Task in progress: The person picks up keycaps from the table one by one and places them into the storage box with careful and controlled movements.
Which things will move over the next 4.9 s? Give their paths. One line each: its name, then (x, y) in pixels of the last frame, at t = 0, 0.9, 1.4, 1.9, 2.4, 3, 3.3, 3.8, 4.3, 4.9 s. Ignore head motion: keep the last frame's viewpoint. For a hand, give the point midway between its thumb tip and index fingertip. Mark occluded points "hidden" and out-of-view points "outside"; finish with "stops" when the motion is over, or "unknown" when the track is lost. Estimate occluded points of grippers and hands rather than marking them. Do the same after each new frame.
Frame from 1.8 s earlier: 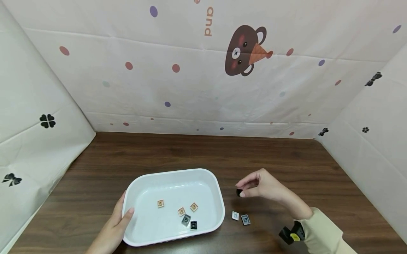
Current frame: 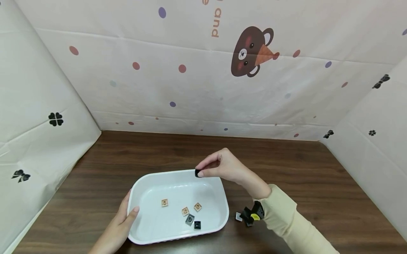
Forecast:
black square keycap: (198, 173) (167, 177) (162, 191) (163, 204) (168, 212) stops
right hand: (198, 174) (167, 179) (162, 193) (163, 207) (164, 213) (164, 199) (168, 189) (182, 175) (200, 173) (221, 179)

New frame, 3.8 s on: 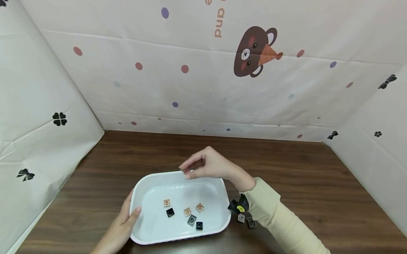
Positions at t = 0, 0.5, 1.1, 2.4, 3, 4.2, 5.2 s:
gray rectangular keycap: (251, 222) (251, 222) (251, 222) (251, 222) (252, 222) (250, 206) (229, 189)
right hand: (184, 176) (202, 174) (224, 180) (247, 208) (252, 220) (250, 207) (227, 189)

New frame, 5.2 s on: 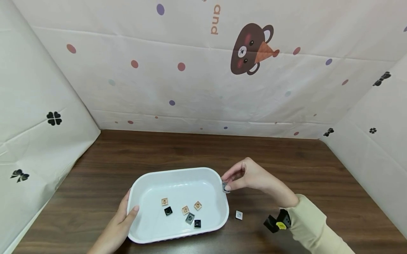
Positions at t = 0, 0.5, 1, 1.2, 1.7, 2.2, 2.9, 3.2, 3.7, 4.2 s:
gray rectangular keycap: (226, 187) (211, 182) (195, 178) (188, 179) (173, 182) (168, 189) (175, 204) stops
right hand: (225, 187) (211, 181) (194, 178) (186, 179) (171, 182) (166, 191) (167, 197) (169, 201) (170, 191) (181, 181)

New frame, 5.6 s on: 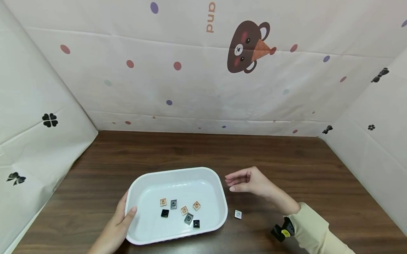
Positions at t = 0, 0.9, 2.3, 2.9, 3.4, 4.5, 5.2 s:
white square keycap: (238, 214) (238, 214) (239, 208) (237, 202) (231, 198) (213, 186) (199, 178)
right hand: (229, 186) (236, 204) (238, 210) (236, 204) (230, 199) (212, 188) (198, 179)

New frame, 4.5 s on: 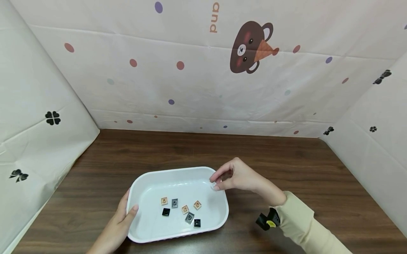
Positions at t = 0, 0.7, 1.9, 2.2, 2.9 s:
white square keycap: (214, 186) (201, 178) (179, 172) (172, 174) (169, 183)
right hand: (213, 187) (200, 179) (178, 173) (172, 176) (167, 184)

